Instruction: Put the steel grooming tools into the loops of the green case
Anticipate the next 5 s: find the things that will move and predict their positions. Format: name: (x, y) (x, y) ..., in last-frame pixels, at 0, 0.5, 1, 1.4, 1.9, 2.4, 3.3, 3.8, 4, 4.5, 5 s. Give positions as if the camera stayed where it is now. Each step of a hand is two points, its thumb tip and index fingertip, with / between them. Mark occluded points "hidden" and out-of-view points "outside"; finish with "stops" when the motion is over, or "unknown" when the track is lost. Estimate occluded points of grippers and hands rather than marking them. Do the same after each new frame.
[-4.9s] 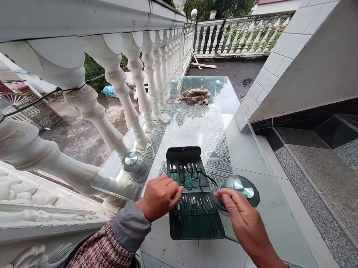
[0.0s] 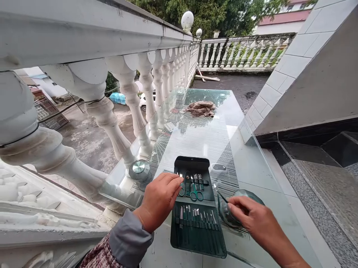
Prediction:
green-handled cuticle nipper: (224, 199) (230, 192) stops
large green nail clipper: (201, 182) (201, 182) (201, 182) (201, 182) hidden hidden (202, 181) (206, 182) (216, 174) (226, 183) (236, 192)
left hand: (180, 186)/(184, 181) (176, 191)/(179, 190) (179, 195)/(182, 192) (180, 195)/(182, 195) (181, 196)/(183, 196) (181, 196)/(183, 193) (179, 195)/(183, 193) (181, 199)/(182, 198) (179, 202)/(180, 203) stops
right hand: (229, 204)/(230, 210) (235, 197)/(233, 199) (210, 196)/(203, 188) (208, 196)/(201, 191) (201, 185)/(197, 176) (195, 181)/(197, 173) (205, 176)/(200, 173) (208, 173)/(208, 174) (221, 169)/(222, 169) (219, 178)/(216, 178) (235, 182)/(234, 183)

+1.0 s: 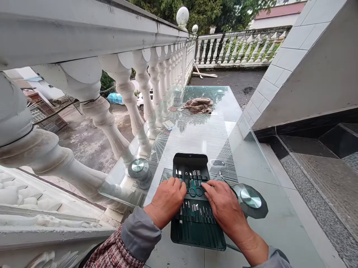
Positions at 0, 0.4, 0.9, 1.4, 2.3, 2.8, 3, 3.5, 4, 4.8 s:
large green nail clipper: (199, 177) (199, 177) hidden hidden (201, 177) (205, 178) (215, 169) (225, 178) (235, 186) (240, 186)
left hand: (178, 191)/(181, 188) (179, 192)/(182, 192) (180, 193)/(182, 193) (180, 192)/(182, 190) (178, 192)/(182, 189) (180, 195)/(182, 195) (179, 198)/(180, 199) (178, 199)/(180, 199) (179, 199)/(181, 198) (181, 200)/(181, 197)
right hand: (209, 192)/(202, 184) (206, 191)/(200, 187) (200, 182)/(196, 173) (194, 177)/(195, 170) (203, 172)/(199, 169) (206, 169)/(207, 170) (219, 165)/(220, 164) (218, 174)/(215, 174) (234, 177)/(232, 178) (197, 176)/(194, 174)

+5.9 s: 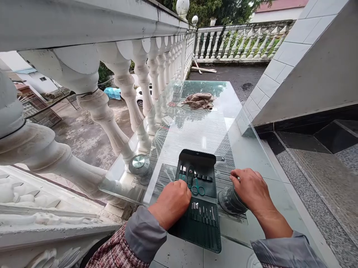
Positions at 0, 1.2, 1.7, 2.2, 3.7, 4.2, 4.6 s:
small green-handled scissors: (197, 187) (201, 190) (208, 192) (228, 199) (232, 186) (235, 185) (235, 185)
right hand: (232, 176)/(230, 176) (209, 195)/(211, 202) (217, 195)/(215, 198) (233, 200)/(231, 204) (232, 191)/(230, 185) (203, 191)/(204, 197) (195, 188)/(198, 192)

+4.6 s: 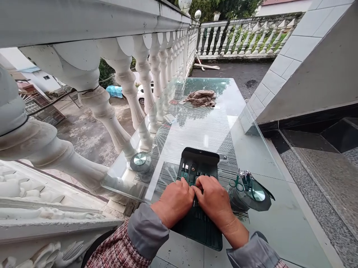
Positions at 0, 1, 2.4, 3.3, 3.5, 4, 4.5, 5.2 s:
green nail clipper with steel tip: (186, 171) (187, 172) (230, 175) (233, 172) stops
left hand: (187, 194)/(187, 192) (188, 195)/(187, 189) (185, 195)/(188, 187) (177, 185)/(178, 187) (177, 185)/(178, 188) (178, 189)/(177, 192) (188, 192)/(189, 188) (187, 196)/(185, 191)
right hand: (196, 185)/(199, 190) (194, 167)/(190, 165) (232, 166)/(229, 164) (194, 189)/(190, 190) (192, 189)/(189, 191) (189, 194)/(185, 193) (236, 190)/(232, 185) (238, 195)/(234, 192)

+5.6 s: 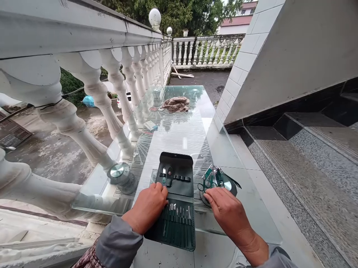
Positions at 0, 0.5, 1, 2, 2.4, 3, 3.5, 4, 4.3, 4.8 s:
green nail clipper with steel tip: (209, 172) (209, 172) (211, 166) (210, 168) (209, 164) (205, 165) (206, 168) (210, 175) stops
left hand: (164, 201)/(163, 195) (163, 201)/(164, 194) (163, 200)/(164, 193) (163, 199)/(165, 191) (164, 200)/(165, 191) (161, 198)/(164, 191) (162, 198)/(165, 190) stops
right hand: (207, 194)/(205, 195) (209, 196)/(206, 195) (213, 180)/(208, 172) (216, 182)/(214, 185) (213, 176)/(206, 169) (204, 177)/(201, 169) (203, 176)/(202, 176) (198, 187)/(194, 179) (210, 188)/(204, 179) (219, 186)/(217, 187)

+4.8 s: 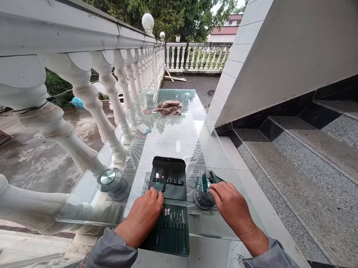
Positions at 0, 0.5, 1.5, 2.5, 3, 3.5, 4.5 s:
slim green nail clipper: (157, 179) (157, 179) (157, 179) (157, 179) (156, 173) (157, 172) (158, 170)
left hand: (154, 204)/(160, 194) (155, 204)/(160, 194) (156, 205)/(162, 194) (155, 190)/(155, 191) (158, 175)/(154, 172) (156, 173)/(154, 169) (158, 165)/(155, 158)
right hand: (211, 190)/(210, 190) (216, 184)/(212, 178) (214, 182)/(209, 179) (175, 204)/(171, 198) (175, 204)/(170, 197) (175, 204)/(169, 198) (176, 202)/(172, 192)

